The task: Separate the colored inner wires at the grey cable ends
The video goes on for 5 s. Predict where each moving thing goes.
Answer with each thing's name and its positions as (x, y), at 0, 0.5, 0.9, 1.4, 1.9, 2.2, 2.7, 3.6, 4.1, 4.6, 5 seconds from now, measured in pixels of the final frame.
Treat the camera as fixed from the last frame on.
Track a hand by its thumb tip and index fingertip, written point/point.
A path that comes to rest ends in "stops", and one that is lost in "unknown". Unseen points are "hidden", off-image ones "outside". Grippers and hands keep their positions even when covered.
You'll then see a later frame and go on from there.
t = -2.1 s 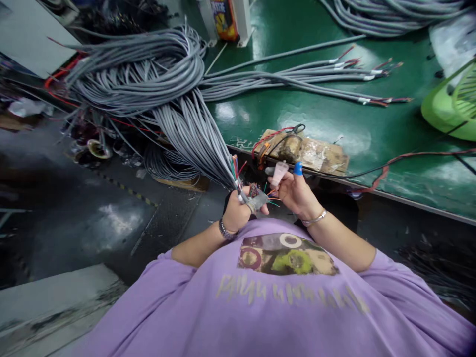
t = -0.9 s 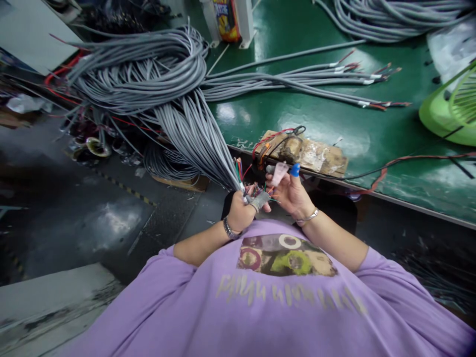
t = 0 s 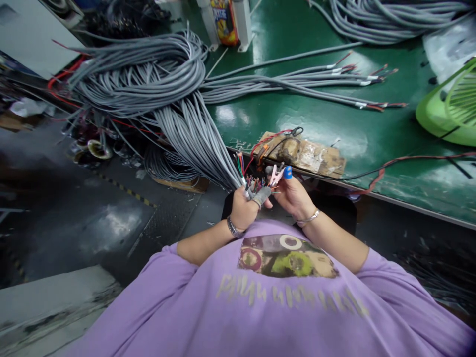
left hand: (270, 188)/(268, 200) (270, 190)/(267, 201) (265, 194)/(263, 203) (270, 199)/(264, 206) (267, 198)/(264, 208) (263, 190)/(262, 199) (268, 188)/(267, 196) (263, 196)/(263, 205) (265, 203)/(267, 199) stops
right hand: (285, 164)/(273, 178) (284, 164)/(272, 175) (292, 163)/(274, 177) (275, 191)/(272, 194) (275, 181)/(276, 186) (282, 173)/(276, 183) (286, 162)/(271, 175) (272, 195)/(274, 196) (286, 166)/(277, 180) (291, 159)/(272, 177) (291, 158)/(271, 174)

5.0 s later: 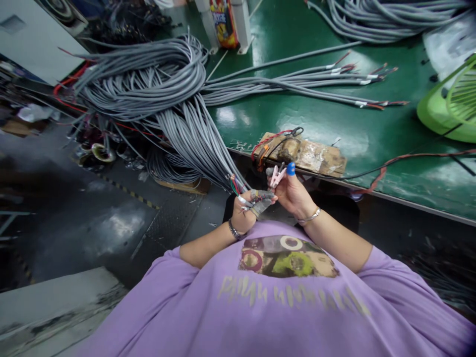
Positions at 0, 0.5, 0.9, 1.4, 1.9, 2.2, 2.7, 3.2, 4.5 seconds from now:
left hand: (269, 203)/(271, 197) (269, 206)/(268, 192) (273, 210)/(275, 195) (274, 211)/(272, 210) (260, 194)/(259, 198) (265, 200)/(261, 204) (266, 199)/(263, 205) (261, 196)/(260, 203) (273, 208)/(262, 214)
right hand: (292, 158)/(271, 174) (291, 175)/(287, 185) (266, 211)/(267, 204) (271, 205)/(276, 203) (265, 203)/(266, 202) (267, 198)/(266, 194) (266, 195)/(269, 196) (264, 198)/(270, 198) (271, 195)/(270, 196)

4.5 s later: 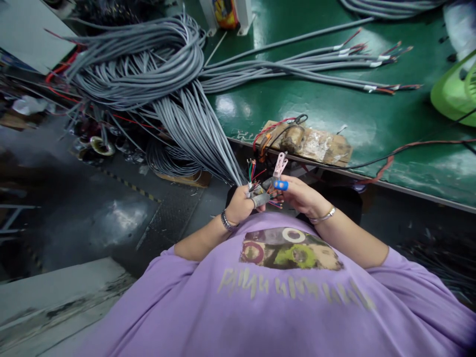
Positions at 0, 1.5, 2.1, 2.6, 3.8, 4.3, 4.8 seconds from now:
left hand: (275, 198)/(264, 204) (273, 187)/(267, 193) (274, 190)/(268, 197) (274, 186)/(269, 195) (270, 186)/(267, 195) stops
right hand: (273, 185)/(272, 187) (290, 157)/(278, 172) (295, 148)/(274, 164) (287, 156)/(279, 167) (287, 156)/(276, 163) (294, 151)/(278, 168) (291, 151)/(273, 165)

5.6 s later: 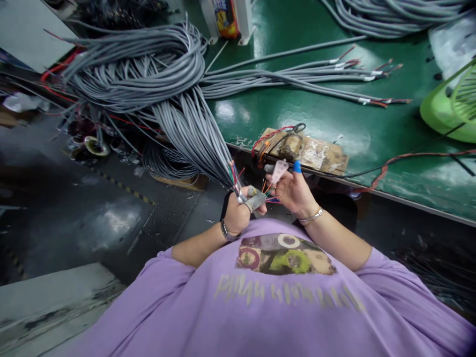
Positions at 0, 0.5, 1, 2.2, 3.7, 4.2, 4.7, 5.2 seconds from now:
left hand: (264, 194)/(262, 202) (269, 189)/(267, 197) (267, 189)/(265, 199) (269, 189)/(264, 195) (277, 203)/(266, 208) (267, 190)/(263, 195) (271, 188)/(265, 199) (269, 196)/(263, 205)
right hand: (293, 157)/(274, 172) (290, 158)/(273, 171) (287, 157)/(275, 167) (283, 160)/(277, 169) (271, 191)/(274, 190) (286, 163)/(274, 175) (290, 152)/(273, 168) (285, 179)/(273, 189)

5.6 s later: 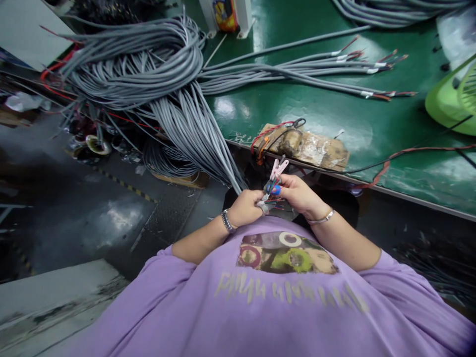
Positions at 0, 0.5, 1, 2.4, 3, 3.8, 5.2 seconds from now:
left hand: (271, 210)/(267, 210) (275, 195)/(263, 199) (266, 191)/(261, 200) (266, 189)/(260, 196) (271, 188)/(262, 198) (266, 181)/(260, 190) (263, 181)/(258, 189)
right hand: (269, 191)/(269, 191) (277, 196)/(277, 194) (271, 186)/(272, 188) (287, 159)/(276, 173) (289, 154)/(272, 169) stops

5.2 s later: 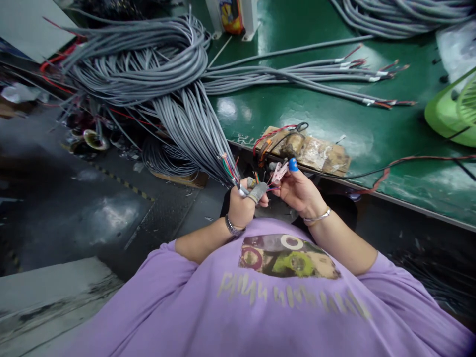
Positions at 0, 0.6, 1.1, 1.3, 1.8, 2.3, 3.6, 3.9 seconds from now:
left hand: (265, 183)/(260, 191) (268, 185)/(262, 194) (267, 196)/(260, 202) (279, 206)/(268, 206) (267, 188)/(262, 196) (265, 191)/(264, 197) (262, 188)/(260, 196) (268, 192)/(263, 200)
right hand: (289, 157)/(277, 170) (288, 159)/(278, 167) (278, 188)/(276, 194) (271, 191)/(273, 193) (273, 192)/(273, 188) (272, 190)/(269, 186) (271, 193)/(268, 188) (264, 190)/(269, 190)

